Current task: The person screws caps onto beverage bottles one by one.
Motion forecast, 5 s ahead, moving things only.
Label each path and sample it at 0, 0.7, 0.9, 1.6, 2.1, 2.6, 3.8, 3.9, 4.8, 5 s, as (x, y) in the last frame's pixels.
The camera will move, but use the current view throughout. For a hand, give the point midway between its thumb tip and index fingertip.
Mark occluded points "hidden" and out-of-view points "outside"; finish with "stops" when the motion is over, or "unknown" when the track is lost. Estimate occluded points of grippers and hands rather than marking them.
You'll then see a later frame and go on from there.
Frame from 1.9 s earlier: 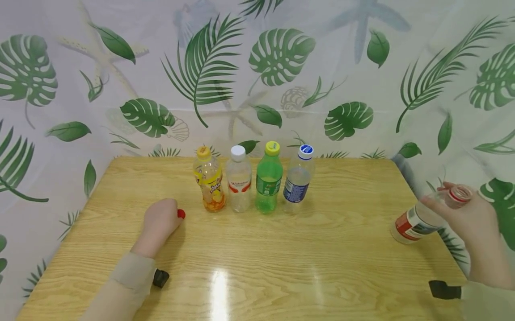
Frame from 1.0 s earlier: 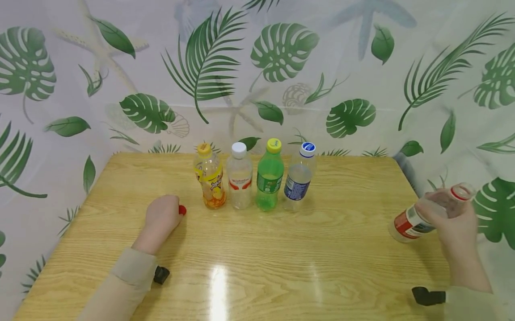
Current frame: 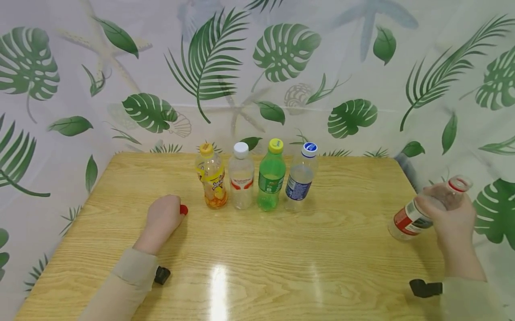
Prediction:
clear plastic bottle with red and white label: (422, 211) (406, 194) (395, 187) (357, 181) (333, 190) (310, 201) (278, 216) (276, 217) (264, 220) (264, 220)
right hand: (419, 189) (396, 176) (384, 170) (347, 164) (324, 175) (304, 185) (273, 198) (272, 198) (261, 204) (261, 204)

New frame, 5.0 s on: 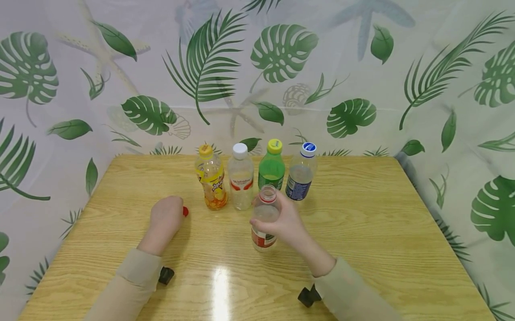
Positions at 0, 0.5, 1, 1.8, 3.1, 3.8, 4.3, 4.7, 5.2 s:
red bottle cap: (185, 211) (185, 212) (185, 211) (185, 208) (195, 181) (241, 171) (272, 179) (276, 195) (275, 197)
left hand: (194, 210) (193, 211) (193, 211) (196, 208) (201, 184) (241, 170) (266, 179) (271, 193) (272, 196)

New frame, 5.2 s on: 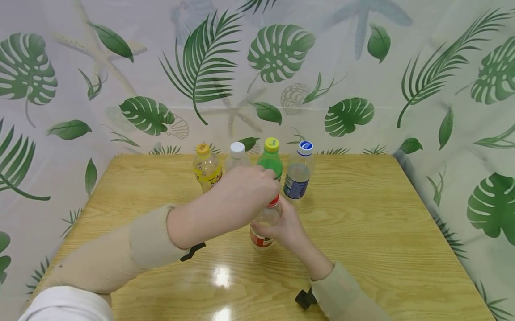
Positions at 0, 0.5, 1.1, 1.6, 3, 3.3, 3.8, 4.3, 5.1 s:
left hand: (270, 197) (271, 198) (278, 199) (279, 197) (283, 199) (284, 200) (285, 200) (286, 198) (285, 206)

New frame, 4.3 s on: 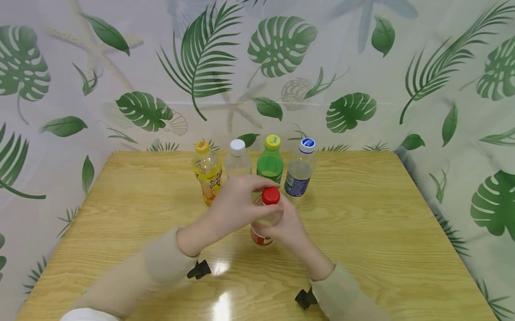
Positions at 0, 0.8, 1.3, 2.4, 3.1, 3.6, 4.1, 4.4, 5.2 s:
clear plastic bottle with red and white label: (266, 220) (265, 220) (265, 220) (265, 220) (265, 221) (266, 221) (266, 221) (270, 221) (307, 211)
red bottle cap: (271, 195) (270, 195) (271, 194) (270, 195) (271, 197) (271, 197) (272, 197) (278, 197) (321, 181)
left hand: (287, 196) (287, 204) (293, 194) (291, 198) (277, 200) (272, 206) (274, 209) (279, 211) (312, 197)
right hand: (264, 205) (266, 203) (265, 204) (264, 204) (265, 210) (269, 211) (272, 214) (277, 216) (314, 207)

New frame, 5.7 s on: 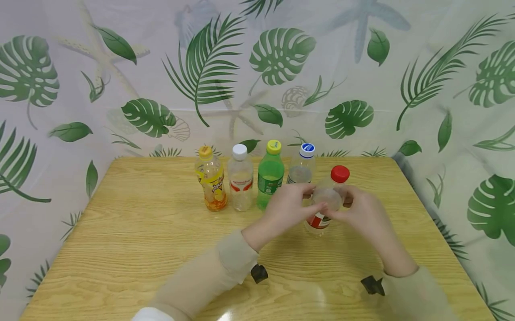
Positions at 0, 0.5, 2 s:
clear plastic bottle with red and white label: (325, 204) (334, 196) (329, 179)
red bottle cap: (340, 174) (349, 167) (340, 150)
left hand: (325, 194) (333, 189) (332, 184)
right hand: (330, 198) (339, 192) (332, 174)

